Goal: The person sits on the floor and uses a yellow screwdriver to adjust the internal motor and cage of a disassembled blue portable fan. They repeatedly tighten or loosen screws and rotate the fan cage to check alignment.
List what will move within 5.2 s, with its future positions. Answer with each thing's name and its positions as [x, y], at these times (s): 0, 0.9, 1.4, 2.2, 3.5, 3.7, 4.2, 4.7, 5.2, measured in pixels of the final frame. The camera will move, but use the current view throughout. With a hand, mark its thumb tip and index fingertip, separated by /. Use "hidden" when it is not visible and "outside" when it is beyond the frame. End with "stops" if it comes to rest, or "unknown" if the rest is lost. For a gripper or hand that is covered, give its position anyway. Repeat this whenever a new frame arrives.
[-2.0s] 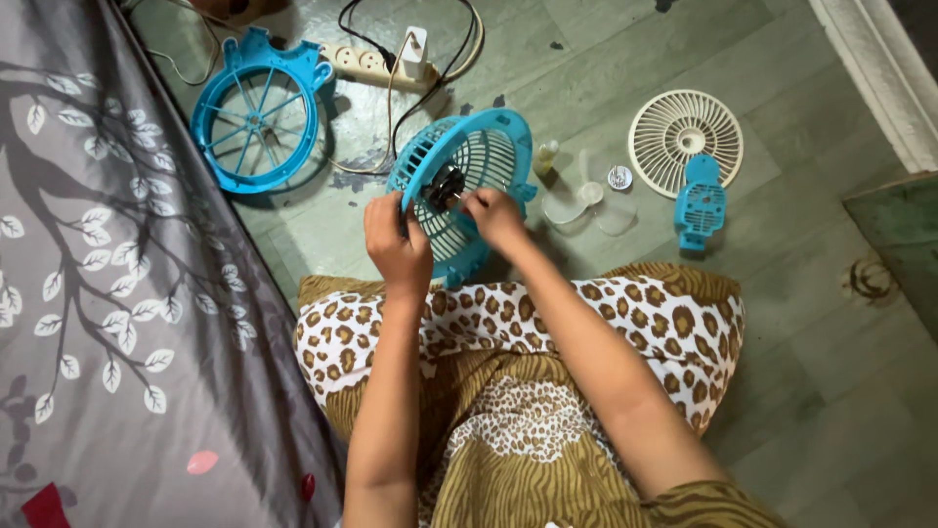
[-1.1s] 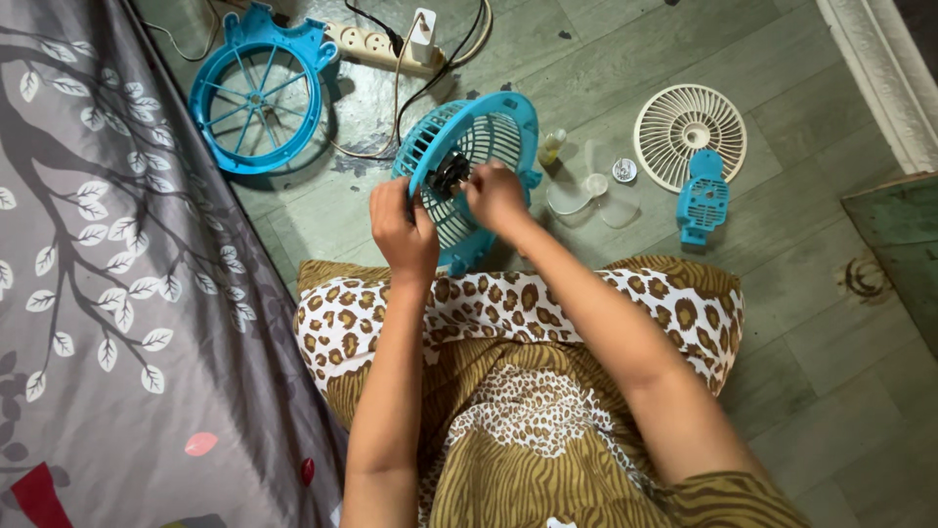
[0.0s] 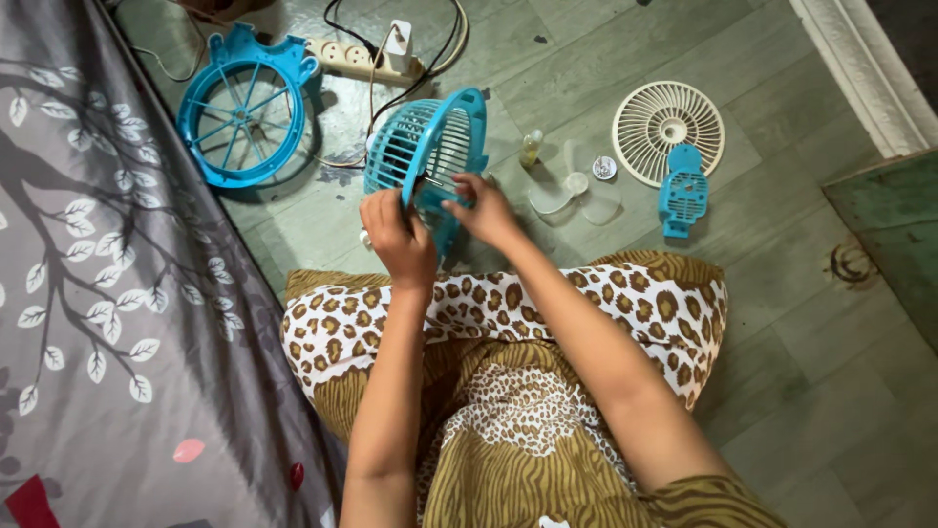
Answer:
blue fan cage with motor: [428, 158] [428, 175] [430, 185] [428, 190] [424, 187] [425, 187] [423, 188] [422, 181] [428, 173]
left hand: [409, 209]/[403, 194] [414, 220]/[396, 205] [354, 162]/[358, 151] [379, 150]/[385, 141] [376, 151]/[383, 142] [376, 151]/[384, 142] [375, 144]/[385, 150] [392, 232]/[341, 170] [427, 240]/[365, 172]
right hand: [445, 206]/[456, 179] [462, 201]/[472, 170] [483, 168]/[491, 144] [452, 160]/[446, 126] [451, 156]/[444, 124] [451, 157]/[444, 125] [446, 159]/[441, 124] [469, 170]/[473, 163] [443, 189]/[450, 190]

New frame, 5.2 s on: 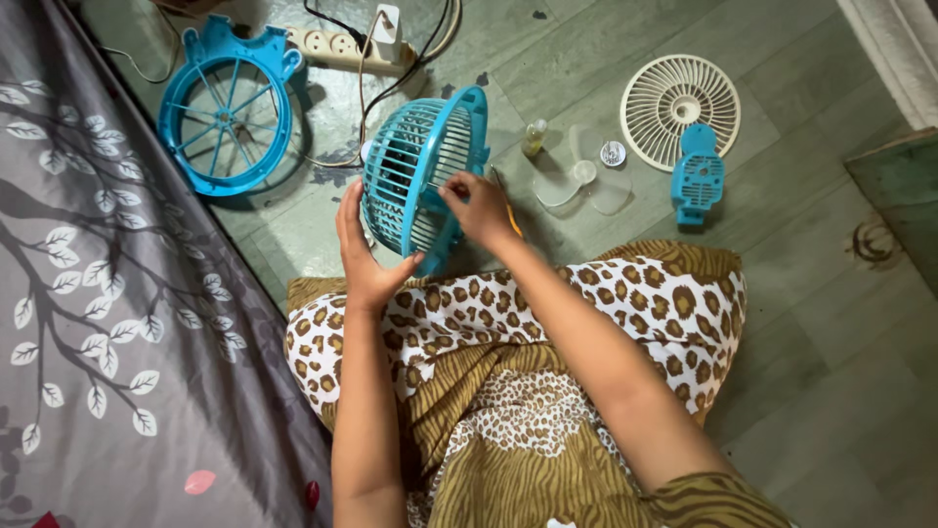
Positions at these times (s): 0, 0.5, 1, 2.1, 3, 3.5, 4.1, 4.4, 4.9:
left hand: [426, 251]/[356, 183] [423, 250]/[353, 184] [417, 252]/[354, 186] [410, 256]/[356, 186] [389, 259]/[342, 176] [456, 238]/[423, 224] [426, 214]/[386, 213] [419, 217]/[387, 213] [414, 207]/[378, 210]
right hand: [441, 190]/[449, 189] [437, 188]/[444, 193] [437, 185]/[438, 189] [438, 201]/[436, 194] [436, 193]/[443, 195] [424, 205]/[436, 176] [425, 204]/[428, 172] [424, 207]/[433, 172] [431, 182]/[437, 161]

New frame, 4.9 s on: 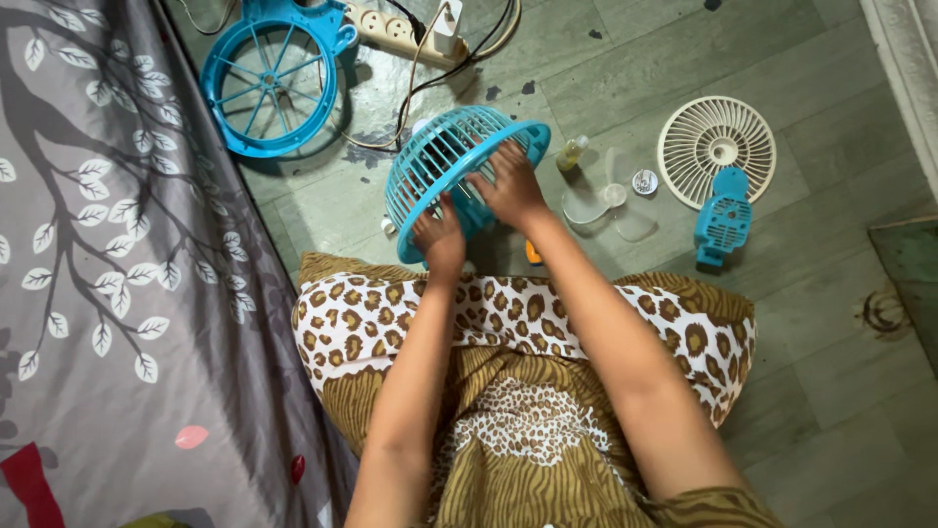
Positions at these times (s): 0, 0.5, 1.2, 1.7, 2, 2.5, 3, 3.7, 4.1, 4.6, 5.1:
blue fan cage with motor: [460, 173] [457, 176] [463, 171] [463, 182] [464, 187] [469, 207] [472, 207] stops
left hand: [446, 194]/[409, 191] [438, 197]/[411, 184] [444, 197]/[423, 187] [467, 248]/[439, 217] [433, 239]/[388, 209] [412, 250]/[402, 204] [414, 249]/[405, 204] [417, 247]/[408, 203] stops
right hand: [470, 172]/[480, 152] [472, 175]/[473, 144] [465, 199]/[473, 194] [467, 205]/[473, 203] [464, 209]/[474, 212] [468, 227]/[472, 224] [471, 220]/[472, 226] [476, 223]/[476, 220] [475, 215]/[478, 220] stops

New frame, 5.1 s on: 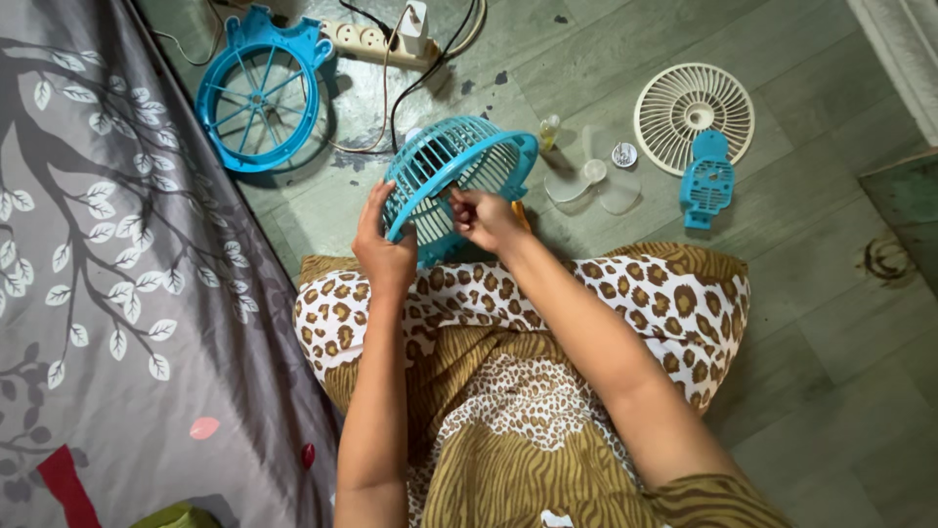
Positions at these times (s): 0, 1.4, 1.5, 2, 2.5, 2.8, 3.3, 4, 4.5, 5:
blue fan cage with motor: [456, 182] [455, 180] [451, 182] [452, 181] [454, 186] [454, 187] [451, 182] [439, 178] stops
left hand: [405, 228]/[389, 185] [404, 229]/[387, 185] [403, 229]/[386, 187] [402, 231]/[386, 185] [402, 233]/[386, 190] [401, 234]/[386, 191] [424, 236]/[398, 216] [424, 204]/[400, 186] [422, 196]/[398, 180] [434, 194]/[396, 182]
right hand: [452, 193]/[460, 204] [456, 191]/[456, 188] [453, 191]/[451, 188] [453, 195]/[455, 189] [452, 201]/[455, 200] [454, 203]/[451, 195] [451, 198]/[456, 205] [443, 195]/[446, 204] [443, 201]/[444, 195] [443, 189]/[454, 197]

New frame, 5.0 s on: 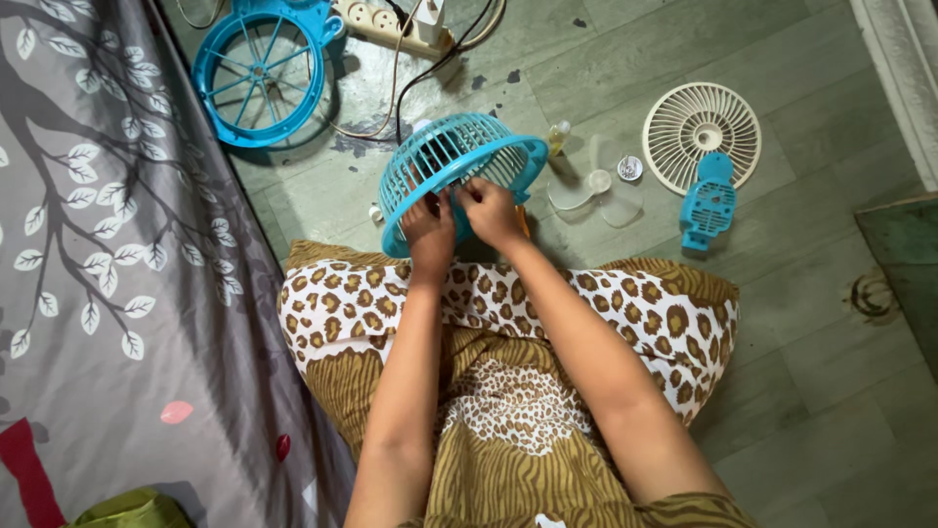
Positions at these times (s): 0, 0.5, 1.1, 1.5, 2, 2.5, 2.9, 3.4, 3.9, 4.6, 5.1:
blue fan cage with motor: [456, 176] [456, 177] [460, 184] [464, 204] [469, 198] [469, 198] [467, 197] [469, 196] [469, 195] [471, 185] [472, 186]
left hand: [447, 195]/[410, 179] [446, 194]/[410, 173] [470, 252]/[456, 232] [420, 124]/[425, 121] [448, 134]/[452, 136] [445, 134]/[452, 132] [444, 134]/[453, 133] [442, 138]/[453, 134] [437, 125]/[450, 131] [428, 136]/[443, 137] [428, 138]/[442, 137]
right hand: [458, 191]/[468, 200] [458, 198]/[465, 200] [463, 199]/[477, 204] [541, 187]/[523, 162] [520, 176]/[514, 170] [518, 175]/[514, 169] [519, 175]/[513, 168] [520, 175]/[514, 169] [525, 184]/[528, 163] [472, 205]/[478, 212] [471, 203]/[469, 218]

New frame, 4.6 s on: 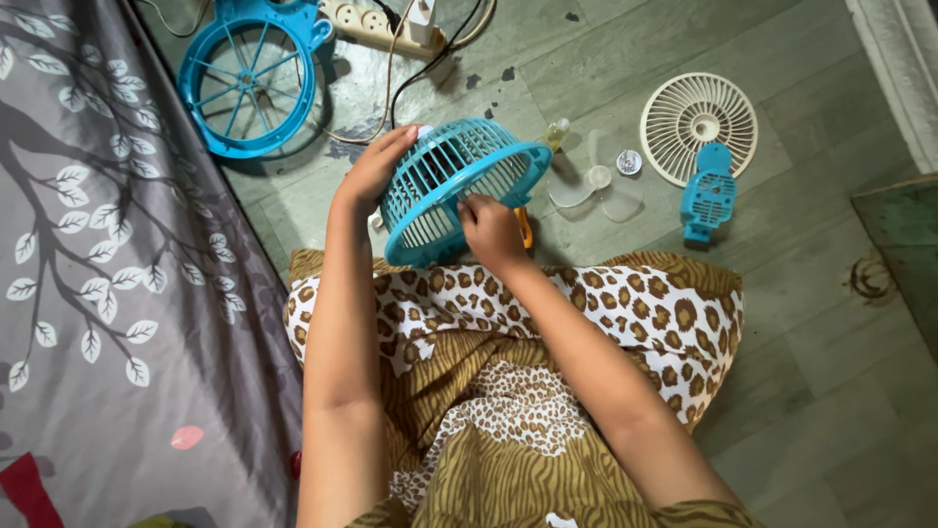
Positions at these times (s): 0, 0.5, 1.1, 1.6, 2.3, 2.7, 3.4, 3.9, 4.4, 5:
yellow screwdriver: [523, 226] [523, 226] [523, 226] [518, 227] [595, 239] [503, 223] [492, 220] [494, 227] stops
left hand: [413, 134]/[428, 132] [413, 136]/[427, 133] [414, 141]/[428, 141] [351, 210]/[318, 185] [455, 208]/[455, 209] [453, 206]/[461, 220] [461, 218]/[463, 221] stops
right hand: [461, 204]/[468, 211] [460, 200]/[458, 216] [468, 204]/[457, 222] [516, 229]/[534, 208] [580, 242]/[593, 234] [497, 222]/[503, 213] [486, 219]/[493, 212] [488, 227]/[494, 219] stops

